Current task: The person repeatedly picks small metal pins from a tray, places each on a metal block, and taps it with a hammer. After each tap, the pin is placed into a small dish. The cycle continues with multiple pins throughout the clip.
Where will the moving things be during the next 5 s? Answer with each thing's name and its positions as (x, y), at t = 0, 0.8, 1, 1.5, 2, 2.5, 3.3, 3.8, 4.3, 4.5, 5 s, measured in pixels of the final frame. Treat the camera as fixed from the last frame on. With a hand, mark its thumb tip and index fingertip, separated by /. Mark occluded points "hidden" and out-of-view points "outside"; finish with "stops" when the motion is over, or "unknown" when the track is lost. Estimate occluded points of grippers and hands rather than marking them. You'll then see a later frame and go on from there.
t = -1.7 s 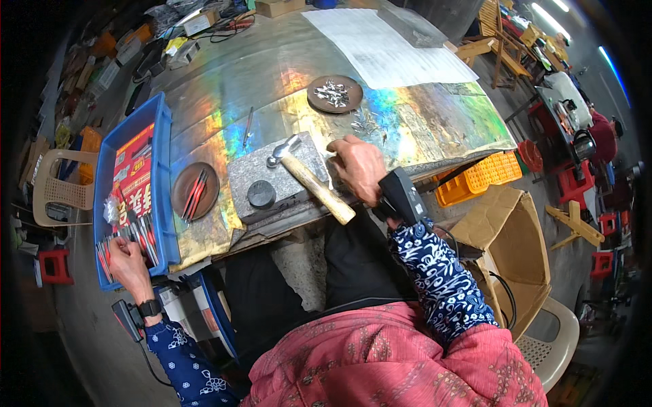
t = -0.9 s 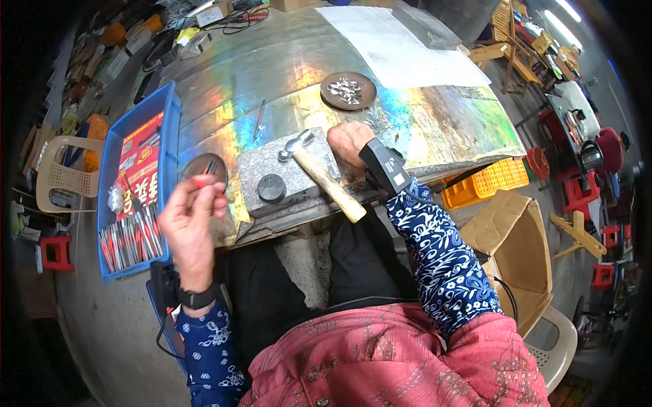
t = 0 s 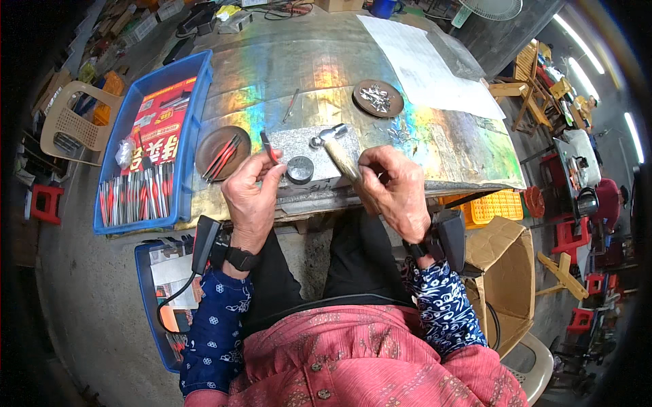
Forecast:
ball-peen hammer with wooden handle: (344, 163) (344, 163) (344, 163) (344, 163) (344, 163) (344, 163) (342, 161) (348, 154) (352, 135) (410, 101) (368, 102)
red and steel pin punch: (271, 153) (280, 165) (274, 174) (272, 178) (273, 183) (264, 161) (278, 141) (299, 150) (305, 149) stops
tiny metal tip: (363, 167) (329, 186) (313, 195) (312, 202) (315, 205) (301, 181) (298, 165) hidden hidden hidden hidden
left hand: (282, 166)/(277, 155) (296, 174)/(294, 161) (285, 179)/(287, 165) (285, 185)/(288, 171) (284, 190)/(291, 179) (277, 166)/(283, 159) (289, 151)/(291, 145) (298, 156)/(296, 150) stops
right hand: (365, 168)/(365, 162) (342, 198)/(337, 189) (329, 205)/(321, 193) (321, 206)/(321, 196) (320, 209)/(325, 205) (323, 189)/(331, 182) (356, 197)/(360, 165) (369, 181)/(370, 155) (389, 182)/(390, 146) (428, 183)/(441, 131) (424, 171)/(418, 126)

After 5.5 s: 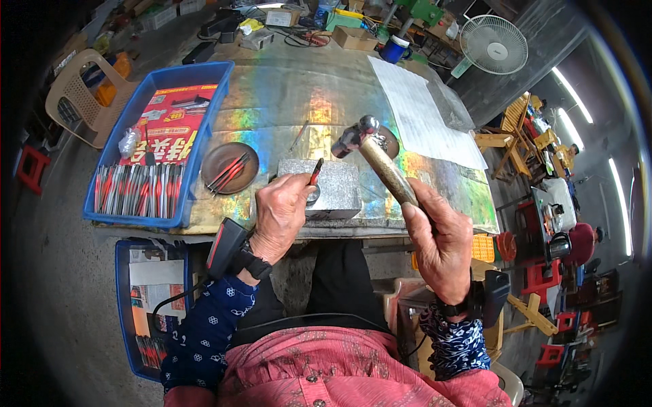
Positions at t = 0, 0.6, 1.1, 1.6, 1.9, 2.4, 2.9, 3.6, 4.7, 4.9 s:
ball-peen hammer with wooden handle: (386, 169) (354, 192) (343, 192) stops
red and steel pin punch: (314, 178) (244, 166) (232, 170) (234, 166) (230, 172) (230, 172) (230, 172) (230, 172) hidden hidden
red and steel pin punch: hidden hidden hidden hidden hidden hidden (138, 178) (203, 165) (279, 180) (278, 190)
tiny metal tip: hidden hidden hidden hidden hidden hidden hidden hidden (360, 198) (332, 217)
left hand: (309, 186)/(309, 178) (257, 173)/(264, 170) (222, 180)/(222, 172) (226, 183)/(227, 181) (163, 179)/(163, 173) (161, 189)/(149, 192) (145, 190)/(141, 189) (205, 167)/(209, 160) (290, 193)/(290, 185) (293, 199)/(295, 191)
right hand: (407, 209)/(410, 181) (367, 221)/(370, 196) (349, 221)/(357, 195) (349, 223)/(359, 195) (352, 223)/(360, 195) (349, 225)/(358, 196) (373, 193)/(377, 185) (362, 181)/(363, 178) (365, 199)/(365, 192) (340, 222)/(341, 215)

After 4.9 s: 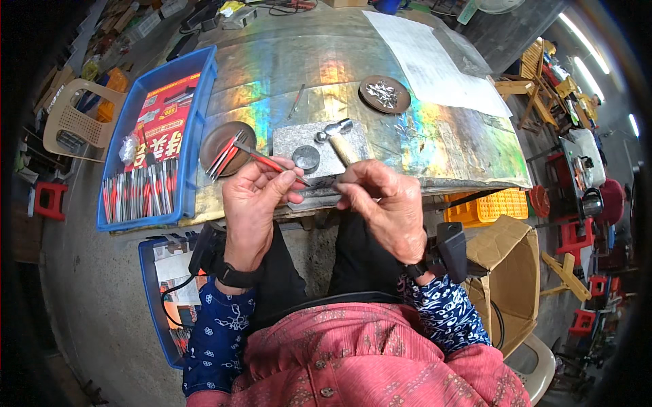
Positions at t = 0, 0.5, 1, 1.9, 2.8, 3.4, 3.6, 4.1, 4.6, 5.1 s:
ball-peen hammer with wooden handle: (345, 153) (345, 153) (345, 153) (345, 153) (346, 155) (375, 141) (357, 140) (362, 132) (366, 129) (363, 149)
red and steel pin punch: (271, 164) (272, 175) (271, 177) (271, 140) (289, 140) (309, 146) (311, 145) (312, 143) (309, 145) (254, 134)
tiny metal tip: (334, 184) (317, 199) (316, 196) (302, 163) hidden hidden hidden hidden hidden hidden
left hand: (288, 170)/(290, 161) (283, 182)/(290, 170) (281, 182)/(288, 172) (285, 146)/(285, 139) (299, 150)/(298, 145) (308, 154)/(305, 144) (308, 154)/(305, 144) (309, 154)/(306, 142) (308, 152)/(305, 143) (269, 140)/(274, 135)
right hand: (344, 188)/(344, 180) (326, 201)/(325, 197) (324, 199)/(327, 198) (362, 187)/(364, 159) (361, 192)/(363, 159) (402, 189)/(409, 152) (400, 190)/(400, 148) (406, 180)/(399, 140) (401, 178)/(399, 146) (385, 176)/(390, 152)

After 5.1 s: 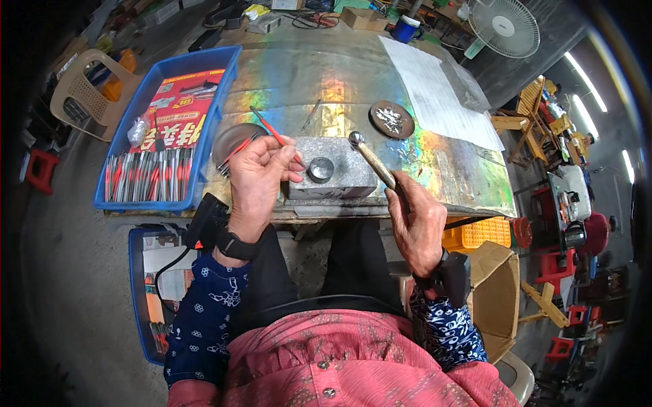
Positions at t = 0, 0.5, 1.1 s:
ball-peen hammer with wooden handle: (377, 166) (358, 170) (355, 170)
red and steel pin punch: (277, 137) (240, 152) (244, 148)
left hand: (290, 145)/(294, 142) (234, 166)/(231, 154) (236, 164)/(237, 165)
right hand: (391, 193)/(397, 172) (374, 205)/(378, 175) (367, 206)/(373, 176)

